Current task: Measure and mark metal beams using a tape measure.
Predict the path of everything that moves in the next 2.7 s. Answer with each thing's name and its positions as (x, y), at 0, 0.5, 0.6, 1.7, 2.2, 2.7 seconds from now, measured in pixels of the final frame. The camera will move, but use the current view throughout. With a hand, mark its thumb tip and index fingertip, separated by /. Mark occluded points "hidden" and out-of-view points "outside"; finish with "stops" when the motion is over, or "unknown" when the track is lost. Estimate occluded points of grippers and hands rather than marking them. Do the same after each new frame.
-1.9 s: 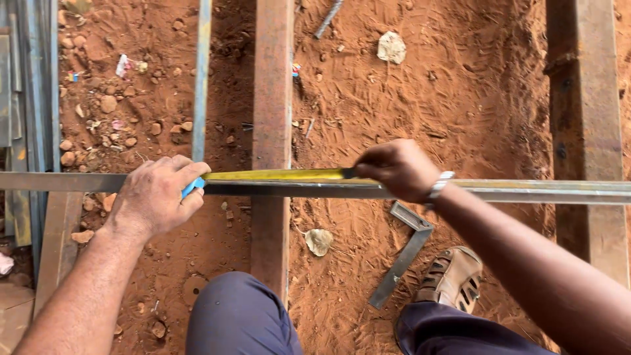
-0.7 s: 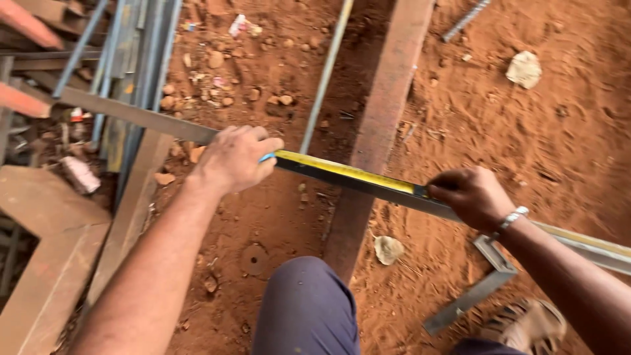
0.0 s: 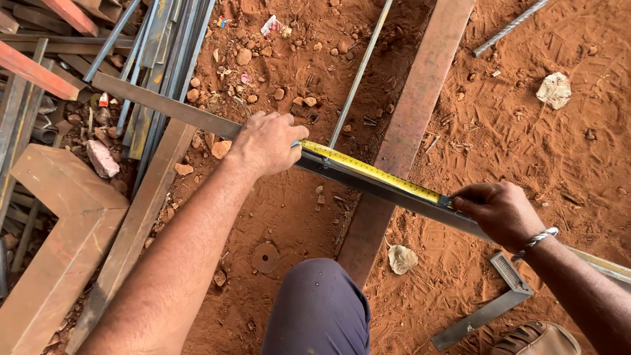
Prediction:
blue tape measure with yellow blade: (363, 169) (343, 217) (366, 251) (418, 315) (425, 322) (416, 317)
left hand: (297, 147)/(300, 139) (339, 219)/(357, 191) (361, 254)/(387, 230) (421, 330)/(412, 307) (425, 339)/(418, 315) (422, 333)/(414, 313)
right hand: (458, 202)/(454, 199) outside/(620, 160) outside unknown

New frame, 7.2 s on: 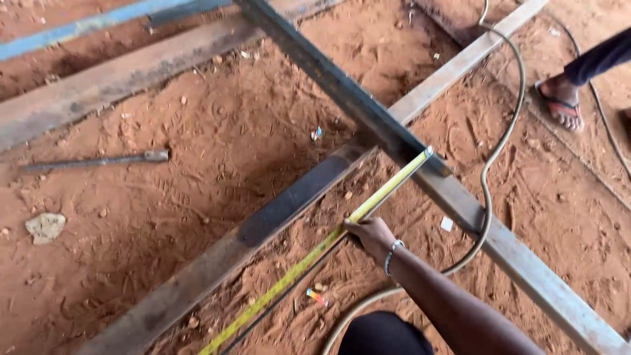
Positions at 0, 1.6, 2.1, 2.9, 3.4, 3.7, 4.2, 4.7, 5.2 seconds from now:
blue tape measure with yellow blade: (308, 260) (319, 242) (348, 242) (338, 242) (329, 262) (343, 234) (346, 235) (342, 242) (343, 237)
right hand: (344, 223)/(347, 237) (420, 159)/(432, 150) (432, 156)/(436, 155) (427, 149)/(426, 149) (449, 147)/(445, 136) (423, 165)/(422, 158) (412, 166)/(408, 162) stops

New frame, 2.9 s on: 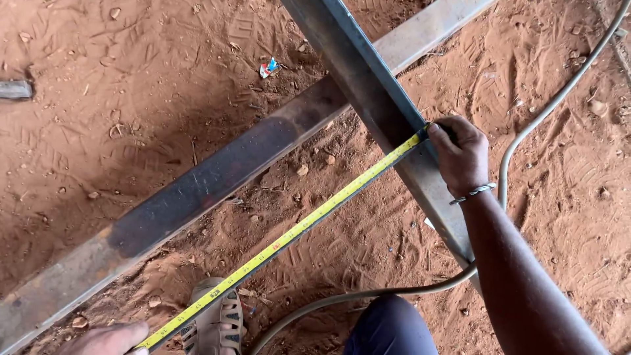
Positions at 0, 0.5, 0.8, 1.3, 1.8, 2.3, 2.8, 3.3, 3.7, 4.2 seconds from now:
small white chalk piece: hidden hidden hidden (390, 167) (389, 165) (389, 166) (389, 167) (342, 207) stops
left hand: (134, 346)/(141, 327) outside/(142, 330) outside/(140, 333) outside/(137, 340) outside/(130, 343) outside/(134, 344) outside/(141, 342) outside/(149, 345) stops
right hand: (432, 128)/(431, 127) (464, 144)/(462, 125) (414, 164)/(414, 154) (397, 163)/(392, 157) (396, 162)/(390, 156) (396, 163)/(390, 157) (396, 168)/(390, 162) (349, 207)/(341, 202) stops

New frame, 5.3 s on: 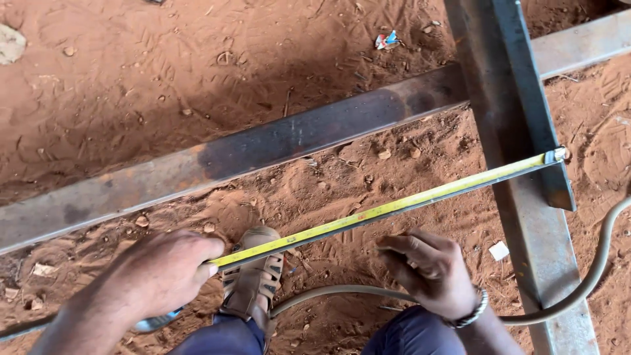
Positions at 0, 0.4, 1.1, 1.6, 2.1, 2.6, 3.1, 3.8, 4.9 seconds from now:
blue tape measure with yellow blade: (365, 215) (352, 216) (350, 219) (349, 218) (350, 217) (343, 221) (339, 216) (333, 217) (299, 244)
small white chalk piece: (388, 213) (370, 220) (369, 222) (368, 220) (367, 219) (304, 251) (292, 239) (289, 241) (300, 276)
left hand: (207, 269)/(208, 263) (202, 270)/(204, 272) (203, 271)/(207, 271) (203, 270)/(208, 271) (203, 268)/(208, 269) (202, 271)/(201, 278) (209, 264)/(244, 245) (205, 266)/(232, 252) (131, 297)/(140, 290)
right hand: (388, 253)/(386, 244) (380, 223)/(375, 211) (378, 220)/(372, 215) (381, 222)/(373, 214) (378, 220)/(371, 212) (317, 254)/(311, 242) (302, 242)/(295, 233) (297, 245)/(290, 234) (308, 271)/(305, 265)

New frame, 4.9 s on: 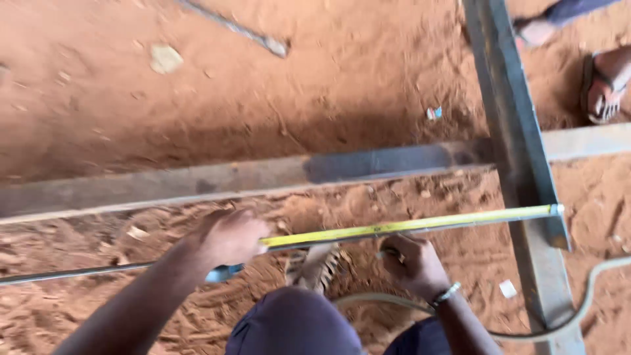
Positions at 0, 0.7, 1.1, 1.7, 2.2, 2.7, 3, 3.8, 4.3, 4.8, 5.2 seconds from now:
blue tape measure with yellow blade: (389, 228) (353, 220) (329, 231) (315, 232) (315, 232) (316, 232) (319, 232) (320, 232) (311, 234) (266, 237) (262, 237)
small white chalk piece: (381, 255) (363, 261) (345, 235) (337, 234) (336, 235) (336, 232) (336, 233) (337, 232) (326, 245) (283, 238) (279, 238)
left hand: (258, 245)/(260, 243) (134, 250)/(146, 248) (141, 252)/(153, 247) (133, 259)/(149, 253) (130, 266)/(146, 257) (133, 265)/(149, 255) (132, 264)/(148, 256) (134, 261)/(151, 254) (143, 254)/(125, 267) (140, 260)/(136, 260) (142, 258)/(138, 260)
right hand: (387, 252)/(387, 247) (365, 262)/(364, 256) (348, 240)/(347, 230) (341, 236)/(339, 228) (339, 238)/(337, 230) (340, 234)/(339, 227) (340, 233)/(339, 229) (341, 234)/(340, 229) (331, 245)/(327, 240) (289, 239)/(286, 230) (285, 240)/(281, 230)

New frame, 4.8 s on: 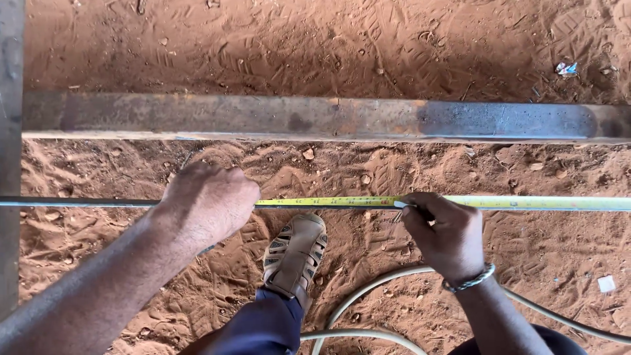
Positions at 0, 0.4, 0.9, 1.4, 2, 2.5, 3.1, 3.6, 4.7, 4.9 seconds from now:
small white chalk piece: (400, 205) (394, 205) (391, 206) (391, 209) (393, 214) (360, 210) (320, 206) (318, 206) (317, 219) (347, 236)
left hand: (234, 209)/(229, 209) (238, 207)/(233, 209) (237, 208)/(231, 210) (237, 209)/(231, 210) (236, 210)/(232, 209) (237, 204)/(225, 205) (253, 202)/(240, 203) (255, 204)/(251, 197) (250, 208)/(240, 197) (233, 200)/(223, 200)
right hand: (408, 208)/(406, 197) (401, 207)/(399, 196) (399, 208)/(397, 196) (398, 210)/(397, 198) (401, 212)/(398, 204) (350, 223)/(347, 215) (328, 210)/(325, 198) (326, 207)/(323, 198) (328, 215)/(321, 210) (357, 236)/(350, 225)

